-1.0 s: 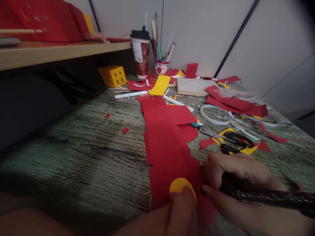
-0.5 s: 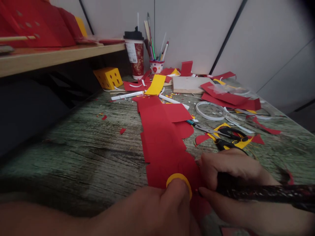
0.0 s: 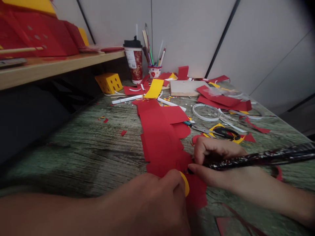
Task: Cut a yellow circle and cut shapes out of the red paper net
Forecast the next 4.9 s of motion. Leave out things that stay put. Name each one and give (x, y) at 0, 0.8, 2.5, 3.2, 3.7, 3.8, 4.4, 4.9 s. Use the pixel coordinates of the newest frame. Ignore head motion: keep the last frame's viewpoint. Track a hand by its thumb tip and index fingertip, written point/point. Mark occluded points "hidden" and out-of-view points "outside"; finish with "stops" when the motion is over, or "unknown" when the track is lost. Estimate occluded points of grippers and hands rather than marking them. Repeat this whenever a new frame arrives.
yellow paper circle: (185, 183) (184, 182) (186, 190) (186, 192) (176, 195) stops
black patterned pen: (256, 159) (255, 169) (303, 213) (291, 202) outside outside outside outside
left hand: (174, 203)/(185, 197) (171, 194)/(180, 184) (176, 197)/(178, 200) (172, 197)/(173, 205) (173, 186)/(174, 204) (173, 187)/(175, 206) (173, 188)/(180, 211) (174, 191)/(179, 214)
right hand: (190, 164)/(203, 169) (195, 173)/(213, 179) (200, 197)/(221, 208) (201, 181)/(220, 194) (193, 203)/(217, 222) (189, 204)/(211, 225) (182, 201)/(199, 216) (185, 204)/(203, 221)

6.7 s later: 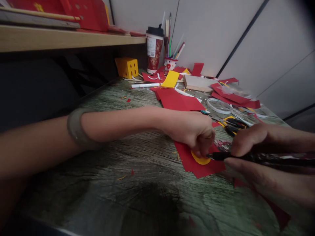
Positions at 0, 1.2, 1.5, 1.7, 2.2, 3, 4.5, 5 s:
black patterned pen: hidden (238, 152) (238, 153) (237, 153) (235, 154) (238, 164) outside outside
left hand: (199, 155)/(202, 161) (192, 141)/(191, 148) (194, 139)/(189, 144) (194, 142)/(193, 149) (195, 142)/(193, 150) (195, 150)/(203, 155) unknown

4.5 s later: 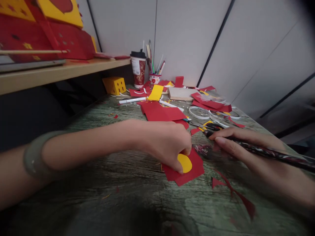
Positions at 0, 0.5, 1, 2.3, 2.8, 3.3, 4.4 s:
red paper box net: (163, 116) (163, 116) (163, 116) (170, 133) (169, 118) (165, 90) (169, 150)
yellow paper circle: hidden hidden (192, 171) (182, 205) (196, 201) (202, 134) (202, 134)
black patterned pen: (261, 151) (286, 165) (301, 176) (193, 210) (207, 204) (242, 165) (282, 162)
right hand: (216, 139)/(212, 142) (227, 149)/(219, 153) (236, 156)/(223, 158) outside outside/(203, 229) (217, 150)/(203, 143) (202, 172)/(213, 181)

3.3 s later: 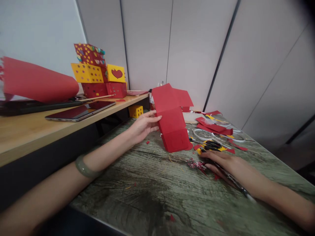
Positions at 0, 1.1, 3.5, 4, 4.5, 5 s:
red paper box net: (171, 117) (175, 166) (174, 173) stops
black patterned pen: (230, 178) (236, 166) (221, 169) (221, 169) (224, 169) (228, 169)
left hand: (163, 118)/(165, 111) (165, 163)/(155, 165) (176, 226)/(177, 220) (176, 230)/(178, 219) (176, 231)/(179, 218) (174, 228)/(178, 216)
right hand: (210, 165)/(200, 159) (191, 174)/(200, 183) (187, 172)/(198, 178) (187, 172)/(199, 178) (189, 173)/(199, 178) (192, 174)/(200, 178)

